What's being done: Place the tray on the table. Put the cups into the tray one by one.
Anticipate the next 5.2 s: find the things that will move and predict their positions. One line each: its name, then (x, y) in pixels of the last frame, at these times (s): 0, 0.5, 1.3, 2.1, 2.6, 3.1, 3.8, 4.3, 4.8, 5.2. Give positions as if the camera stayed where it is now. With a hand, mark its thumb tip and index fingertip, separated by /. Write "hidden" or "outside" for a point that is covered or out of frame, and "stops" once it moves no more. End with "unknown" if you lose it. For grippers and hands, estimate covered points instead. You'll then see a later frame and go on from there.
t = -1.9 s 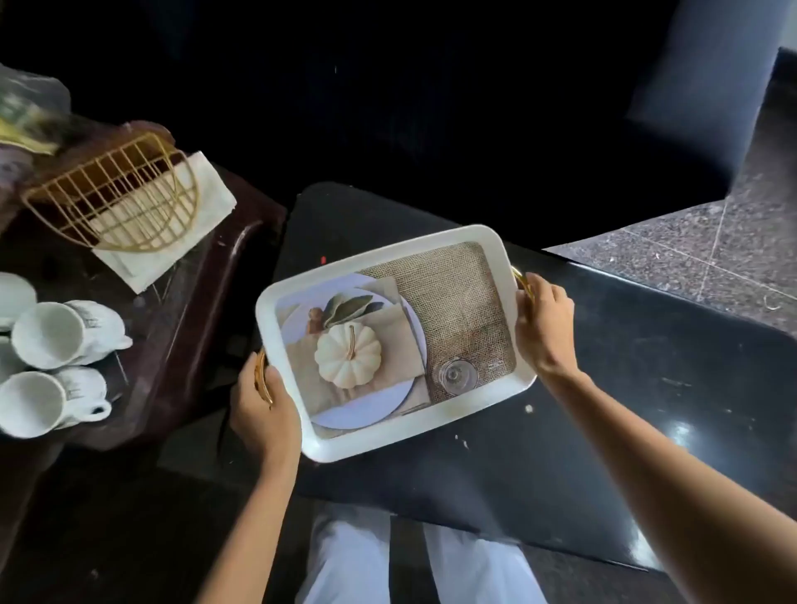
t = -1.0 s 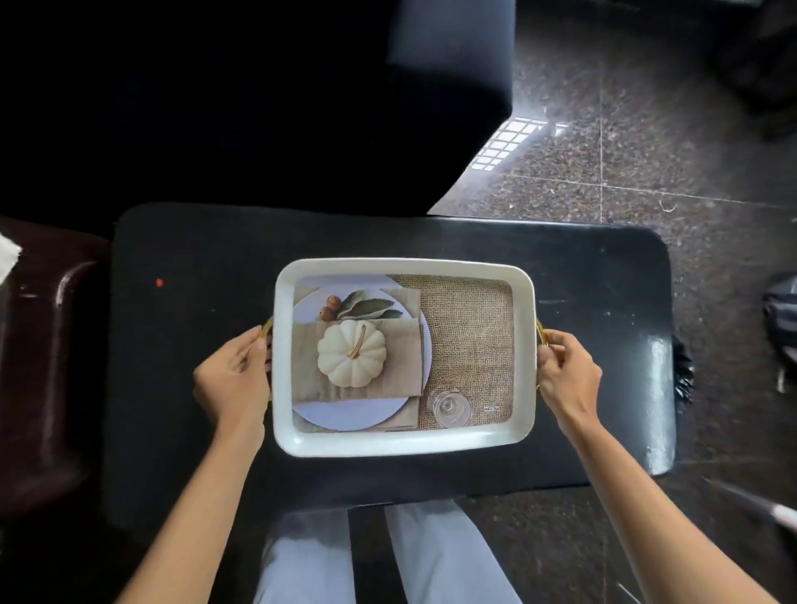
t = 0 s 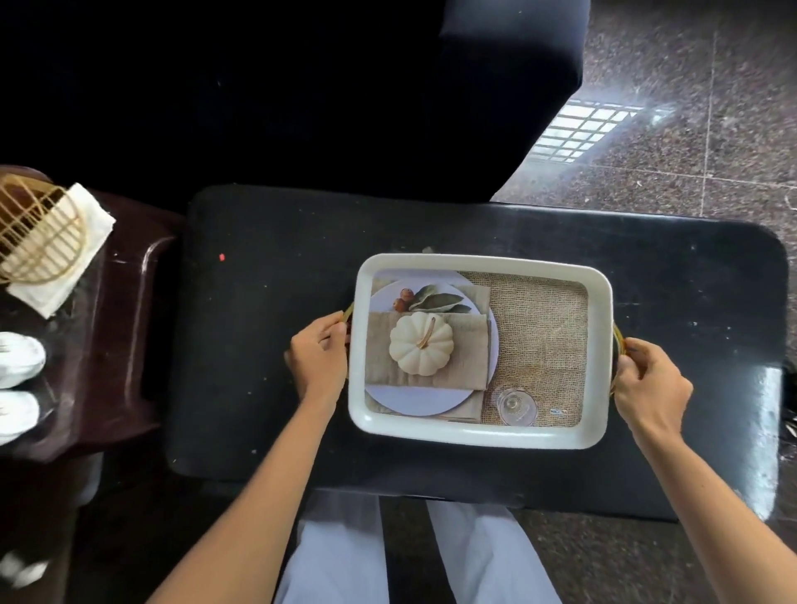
white tray with gold handles: (481, 351) (512, 339) stops
small white cup: (12, 415) (12, 415) (12, 415) (91, 421) (341, 392) (386, 395) stops
left hand: (339, 327)/(338, 313) (196, 397)/(163, 367) outside (7, 461)/(19, 428) (276, 383)/(311, 383) (332, 380)/(365, 387) (301, 392)/(323, 379) outside outside outside
right hand: (630, 359)/(626, 344) (320, 400)/(347, 333) outside/(14, 407) (105, 435)/(110, 434) (358, 421)/(361, 406) (408, 415)/(406, 401) (399, 423)/(412, 385) (137, 426)/(149, 352) (11, 389)/(22, 335) (8, 368)/(8, 355)

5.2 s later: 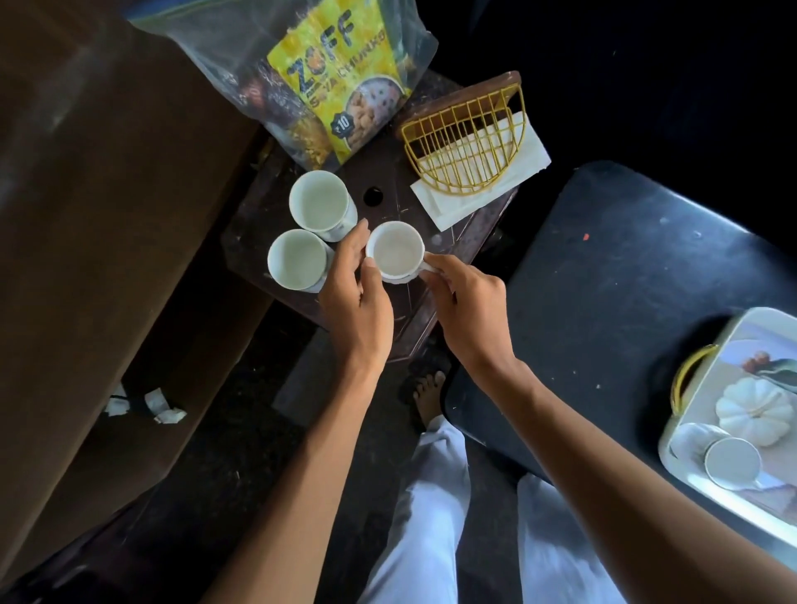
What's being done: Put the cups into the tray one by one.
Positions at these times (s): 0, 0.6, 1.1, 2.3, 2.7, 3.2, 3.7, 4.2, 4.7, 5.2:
small white cup: (396, 252) (585, 343) (781, 407) hidden (733, 401) stops
tall white cup: (299, 260) (299, 260) (299, 260) (299, 260) (299, 260) (299, 260) (308, 265) (413, 313) (781, 440) outside
left hand: (365, 266)/(363, 226) (550, 325)/(574, 320) (777, 361)/outside (668, 360)/(665, 338) (486, 329)/(456, 280) (293, 280)/(267, 238) (276, 262)/(270, 235) (376, 318)/(384, 292) (766, 433)/outside outside
right hand: (429, 271)/(423, 257) (629, 372)/(625, 356) outside (743, 412)/(770, 375) (513, 354)/(547, 284) (312, 333)/(326, 257) (319, 302)/(328, 248) (461, 330)/(449, 315) outside outside

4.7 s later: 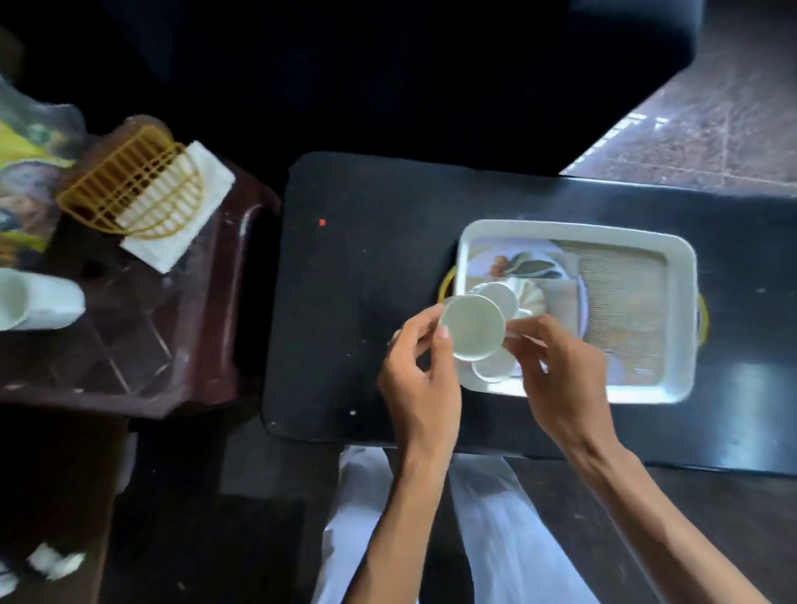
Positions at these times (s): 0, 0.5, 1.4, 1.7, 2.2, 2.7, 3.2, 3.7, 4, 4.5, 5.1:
tall white cup: (472, 328) (577, 354) (554, 365) stops
tall white cup: (37, 300) (37, 300) (37, 300) (37, 300) (37, 300) (37, 300) (36, 298) (139, 304) (314, 305) (542, 301) (571, 303)
left hand: (436, 331)/(449, 305) (545, 351)/(579, 333) (516, 352)/(533, 334) (462, 335)/(471, 316) (76, 352)/(92, 321) outside outside (7, 319)/(80, 300) (243, 303)/(268, 289) (504, 298)/(522, 288) (526, 295)/(537, 288)
right hand: (508, 340)/(503, 331) (608, 366)/(606, 355) (588, 380)/(586, 370) (591, 384)/(595, 358) (279, 376)/(313, 303) (21, 371)/(62, 285) (57, 323)/(57, 300) (167, 309)/(157, 298) (345, 314)/(338, 303) (576, 315)/(578, 304) (608, 309)/(607, 302)

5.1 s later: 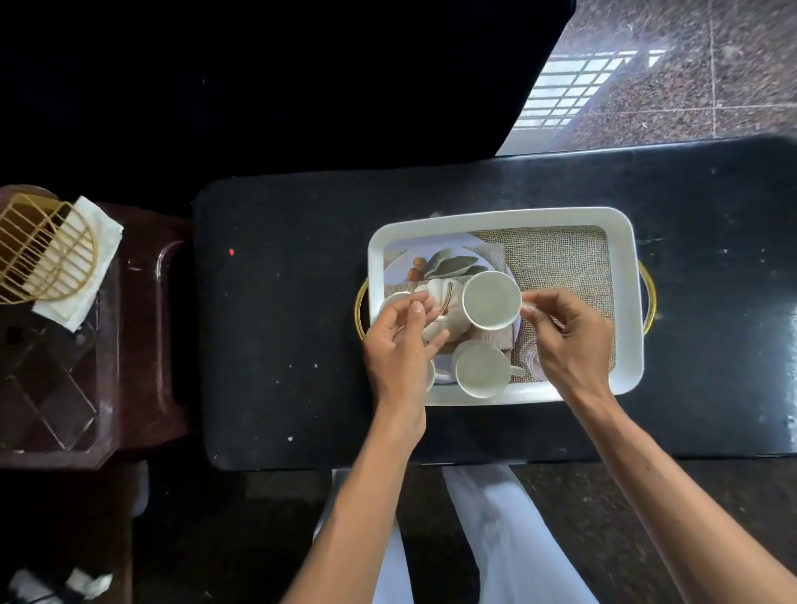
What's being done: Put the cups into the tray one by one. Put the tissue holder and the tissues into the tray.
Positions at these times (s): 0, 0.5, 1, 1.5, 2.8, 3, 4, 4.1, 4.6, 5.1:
tall white cup: (491, 300) (480, 312) stops
gold wire tissue holder with wooden base: (40, 245) (40, 245) (40, 245) (40, 245) (36, 272) (132, 307) (587, 318) (591, 319) (578, 324) (577, 322)
left hand: (416, 307)/(429, 297) (395, 307)/(408, 299) (309, 319)/(317, 301) (70, 324)/(40, 293) outside (91, 336)/(78, 288) (568, 295)/(589, 284) (578, 292)/(595, 284) (564, 286)/(576, 288) (568, 303)/(559, 275)
right hand: (523, 305)/(521, 297) (510, 315)/(509, 307) (509, 300)/(508, 277) (168, 348)/(176, 276) (14, 303)/(34, 273) (112, 336)/(93, 306) (704, 317)/(625, 308) (710, 314)/(628, 308) (674, 304)/(615, 305) (619, 303)/(618, 295)

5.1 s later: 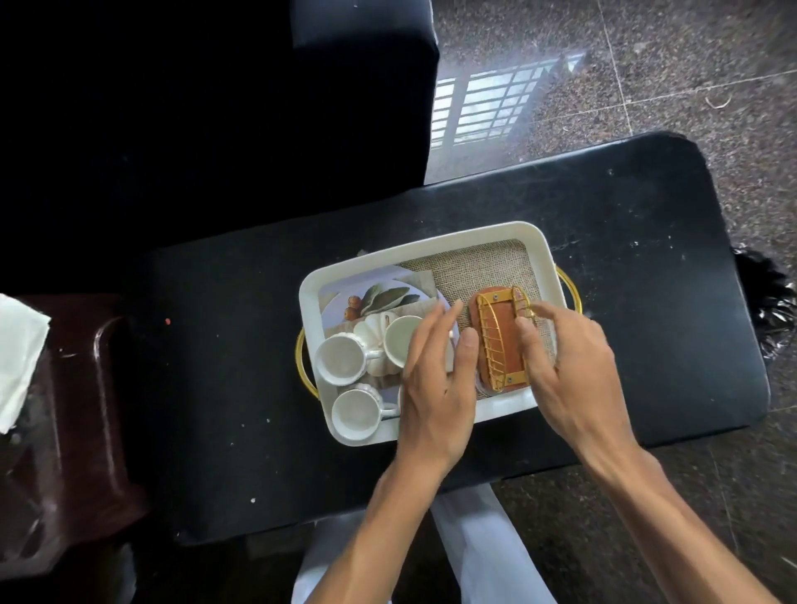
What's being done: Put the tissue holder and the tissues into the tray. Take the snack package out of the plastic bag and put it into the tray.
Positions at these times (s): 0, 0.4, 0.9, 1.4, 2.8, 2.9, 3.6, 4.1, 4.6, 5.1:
white folded tissues: (19, 355) (19, 355) (19, 355) (25, 355) (259, 363) (321, 354) (518, 305) (512, 318) (503, 313) (503, 313)
left hand: (470, 329)/(466, 300) (259, 373)/(236, 325) (21, 398)/outside outside (170, 367)/(245, 333) (237, 354)/(304, 323) (504, 307)/(527, 306) (492, 305)/(513, 306) (374, 325)/(375, 300) (75, 411)/(39, 366)
right hand: (522, 318)/(527, 309) (281, 373)/(303, 301) (20, 446)/(32, 361) outside/(11, 361) (252, 369)/(235, 346) (320, 358)/(304, 331) (533, 322)/(513, 304) (534, 330)/(525, 302) (426, 344)/(429, 306) (115, 412)/(122, 332)

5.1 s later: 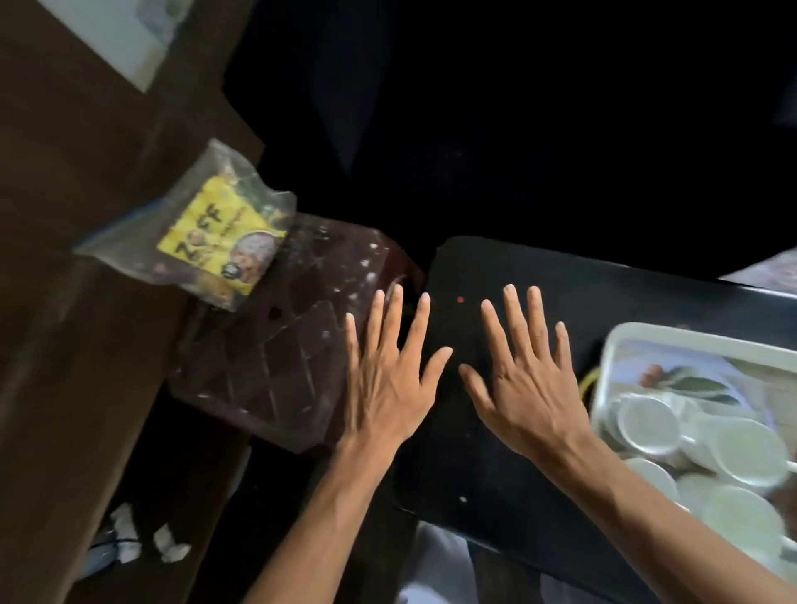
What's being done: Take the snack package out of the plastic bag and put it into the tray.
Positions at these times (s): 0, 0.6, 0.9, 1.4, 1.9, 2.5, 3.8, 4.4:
clear zip bag with blue seal: (202, 230) (202, 230) (228, 237) (250, 209) (424, 366) outside outside hidden
yellow ZOFF snack package: (222, 235) (222, 235) (222, 235) (242, 226) (375, 326) hidden outside outside
left hand: (442, 347)/(418, 295) (110, 209)/(65, 192) (118, 236)/(96, 225) (197, 263)/(166, 224) (378, 441)/(373, 423) unknown
right hand: (465, 364)/(495, 301) (227, 273)/(247, 202) (206, 267)/(225, 202) (192, 174)/(202, 192) (313, 483)/(352, 501) unknown

